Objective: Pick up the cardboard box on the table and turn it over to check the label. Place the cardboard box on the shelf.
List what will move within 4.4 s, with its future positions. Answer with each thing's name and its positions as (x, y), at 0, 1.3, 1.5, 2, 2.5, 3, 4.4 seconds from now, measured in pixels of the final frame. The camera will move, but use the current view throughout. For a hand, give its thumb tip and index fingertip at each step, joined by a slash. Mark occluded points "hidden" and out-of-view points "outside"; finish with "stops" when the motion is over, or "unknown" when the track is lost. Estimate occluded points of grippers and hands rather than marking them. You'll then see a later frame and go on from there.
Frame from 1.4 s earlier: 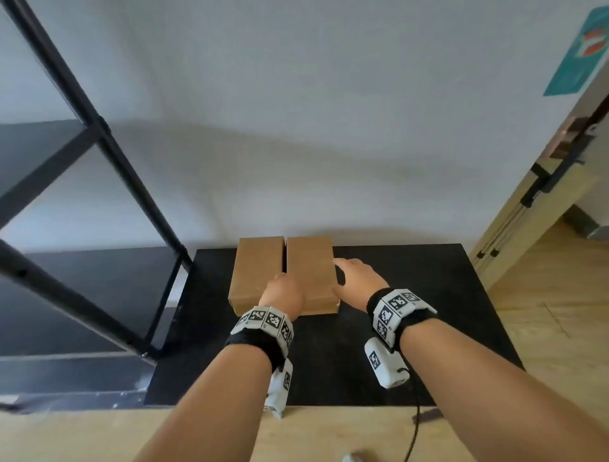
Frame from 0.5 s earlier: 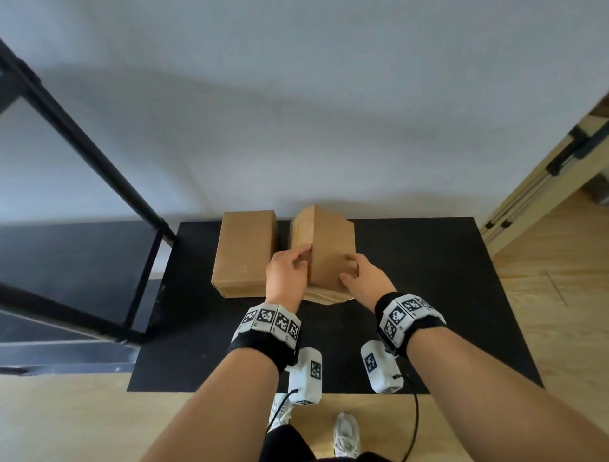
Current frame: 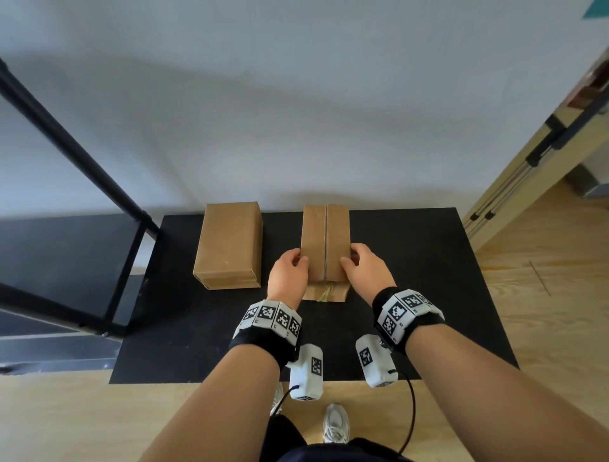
cardboard box with shipping label: (325, 250) (327, 273) (333, 292) (320, 282) (319, 273) (322, 216) (358, 48)
left hand: (303, 255)/(299, 246) (296, 259)/(299, 238) (304, 265)/(308, 238) (294, 270)/(286, 268) (301, 273)/(296, 291) (296, 219)/(291, 220) (280, 126)/(267, 79)
right hand: (342, 256)/(349, 246) (346, 273)/(341, 253) (345, 270)/(328, 256) (344, 254)/(350, 233) (336, 273)/(342, 270) (341, 219)/(341, 211) (394, 111)/(416, 48)

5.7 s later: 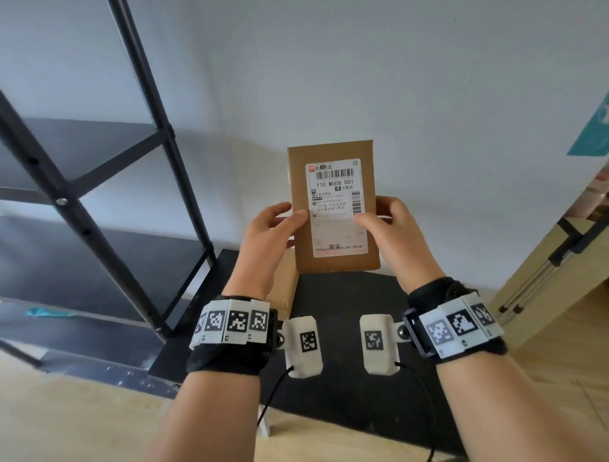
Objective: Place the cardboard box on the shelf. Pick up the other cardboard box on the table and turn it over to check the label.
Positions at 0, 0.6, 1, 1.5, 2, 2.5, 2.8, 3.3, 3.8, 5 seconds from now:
cardboard box with shipping label: (334, 207) (118, 299) outside outside outside outside outside outside outside outside
left hand: (302, 211)/(292, 204) (78, 301)/(92, 285) outside outside outside outside outside outside outside outside
right hand: (356, 210)/(364, 199) (147, 288)/(168, 268) outside outside outside outside outside outside outside outside

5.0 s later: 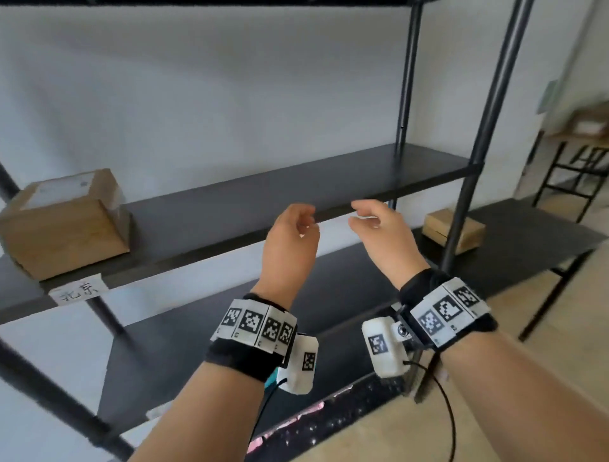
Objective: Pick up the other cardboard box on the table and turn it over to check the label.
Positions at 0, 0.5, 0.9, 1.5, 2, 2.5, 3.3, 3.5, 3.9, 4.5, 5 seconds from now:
cardboard box with shipping label: (453, 231) (453, 231) (453, 231) (453, 231) (453, 231) (453, 230) (465, 235) (470, 236) (468, 239) (478, 243) (480, 253)
left hand: (310, 223)/(314, 207) (517, 230)/(512, 216) (551, 225)/(541, 217) (514, 199)/(508, 195) (476, 220)/(471, 220) (472, 230)/(458, 232) (485, 228)/(466, 227) (494, 228)/(465, 233) (480, 227)/(479, 232) (492, 238)/(475, 237) (481, 231)/(463, 226)
right hand: (352, 218)/(349, 202) (570, 231)/(560, 220) (601, 231)/(595, 223) (551, 200)/(546, 195) (504, 208)/(495, 205) (495, 223)/(479, 223) (496, 221)/(488, 224) (499, 222)/(490, 222) (500, 227)/(490, 228) (502, 225)/(496, 229) (500, 230)/(480, 227)

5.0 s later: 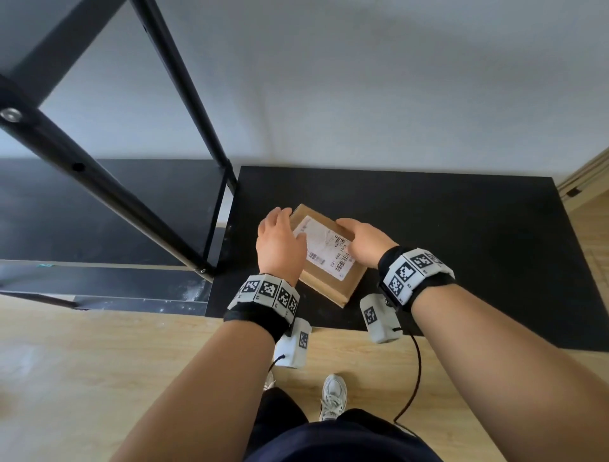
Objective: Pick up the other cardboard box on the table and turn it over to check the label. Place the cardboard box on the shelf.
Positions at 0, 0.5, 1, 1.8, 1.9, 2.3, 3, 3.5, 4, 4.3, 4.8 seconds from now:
cardboard box with shipping label: (325, 254) (325, 251) (321, 242) (340, 117) (347, 92) (372, 45) (376, 35) (389, 37) (369, 44) (361, 66) (318, 123)
left hand: (299, 230)/(285, 205) (301, 234)/(288, 220) (297, 241)/(291, 251) (300, 129)/(285, 120) (302, 111)/(283, 97) (312, 86)/(294, 47) (313, 88)/(292, 36) (332, 62)/(305, 25) (313, 58)/(296, 46) (310, 64)/(290, 60) (272, 154)/(246, 113)
right hand: (351, 241)/(339, 218) (354, 228)/(362, 207) (339, 244)/(345, 248) (376, 128)/(380, 116) (388, 108)/(384, 95) (417, 73)/(426, 42) (418, 75)/(438, 37) (440, 65)/(440, 45) (425, 50)/(421, 40) (413, 59)/(415, 60) (341, 107)/(347, 90)

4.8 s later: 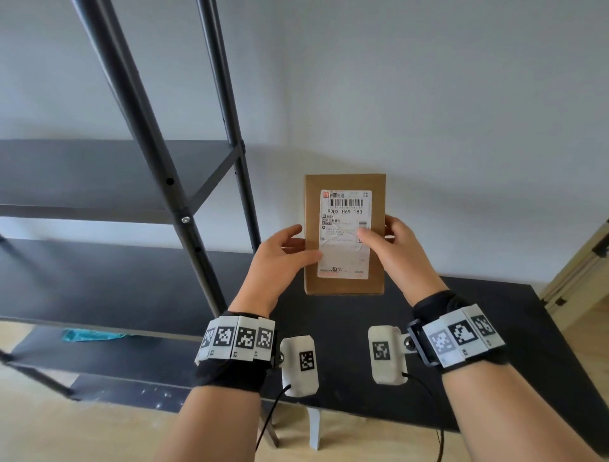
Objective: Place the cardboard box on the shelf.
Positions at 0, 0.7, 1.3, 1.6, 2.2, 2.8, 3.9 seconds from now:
cardboard box with shipping label: (344, 233) (142, 375) outside outside outside outside outside
left hand: (319, 249)/(302, 225) (106, 390)/(115, 361) outside outside outside outside outside
right hand: (361, 227)/(363, 217) (148, 359)/(173, 339) outside outside outside outside outside

